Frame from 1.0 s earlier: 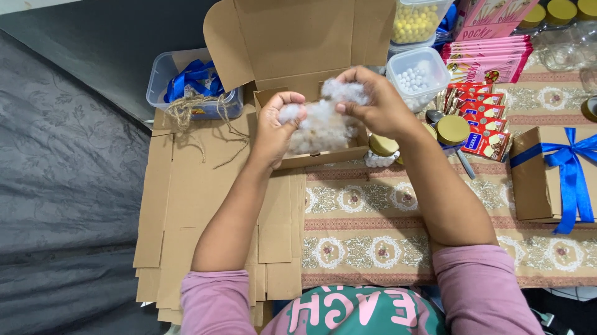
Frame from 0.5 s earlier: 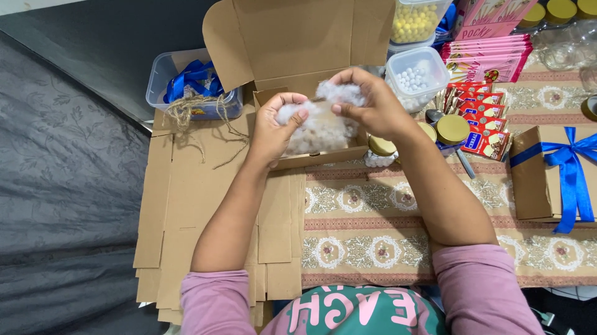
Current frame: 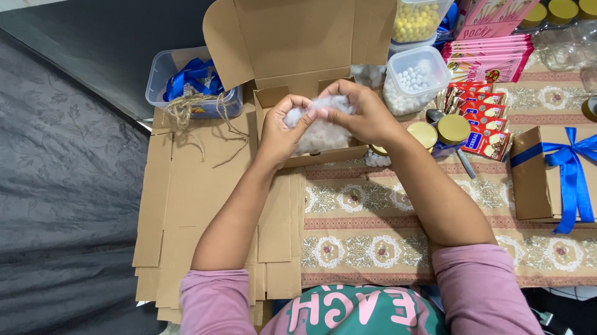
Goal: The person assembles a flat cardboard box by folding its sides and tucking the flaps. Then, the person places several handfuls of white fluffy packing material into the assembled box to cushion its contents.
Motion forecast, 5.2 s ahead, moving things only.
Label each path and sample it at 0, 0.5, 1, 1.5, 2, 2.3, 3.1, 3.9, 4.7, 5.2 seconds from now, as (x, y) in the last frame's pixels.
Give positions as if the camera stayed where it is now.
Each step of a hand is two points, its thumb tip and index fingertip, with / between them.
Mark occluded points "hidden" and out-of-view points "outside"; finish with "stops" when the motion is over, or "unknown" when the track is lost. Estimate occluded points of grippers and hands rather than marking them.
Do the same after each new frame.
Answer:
white fluffy stuffing: (317, 111) (315, 111) (313, 109) (320, 103) (311, 124) (318, 106) (315, 107) (313, 112) (306, 106) (294, 102)
left hand: (319, 110)/(315, 103) (315, 105)/(310, 99) (303, 101)/(296, 94) (320, 120)/(296, 83) (331, 138)/(306, 92) (313, 116)/(295, 85) (315, 109)/(311, 103) (326, 120)/(312, 107) (309, 110)/(307, 109) (288, 95)/(281, 80)
right hand: (317, 117)/(319, 102) (310, 132)/(311, 95) (321, 127)/(318, 97) (329, 108)/(331, 77) (325, 131)/(312, 102) (324, 108)/(320, 95) (316, 115)/(314, 93) (320, 99)/(318, 90) (330, 96)/(328, 79) (329, 110)/(323, 76)

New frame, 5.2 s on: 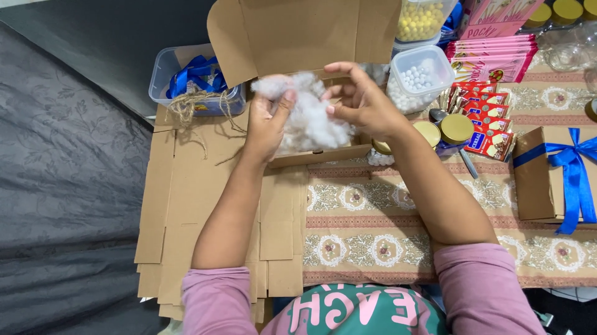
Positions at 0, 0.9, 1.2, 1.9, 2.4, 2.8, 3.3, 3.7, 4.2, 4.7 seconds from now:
white fluffy stuffing: (297, 100) (315, 120) (311, 123) (307, 122) (308, 121) (311, 119) (311, 121) (306, 122) (305, 121) (301, 121)
left hand: (291, 94)/(284, 78) (303, 114)/(306, 95) (287, 119)/(286, 109) (292, 131)/(294, 120) (272, 123)/(276, 123) (285, 117)/(291, 104) (296, 135)/(297, 103) (291, 137)/(293, 112) (278, 129)/(282, 127) (273, 132)/(268, 139)
right hand: (332, 109)/(326, 75) (335, 103)/(333, 99) (339, 109)/(327, 103) (327, 137)/(312, 120) (341, 129)/(332, 115) (345, 130)/(331, 115) (343, 131)/(326, 110) (333, 133)/(316, 116) (326, 130)/(323, 132) (316, 142)/(303, 134)

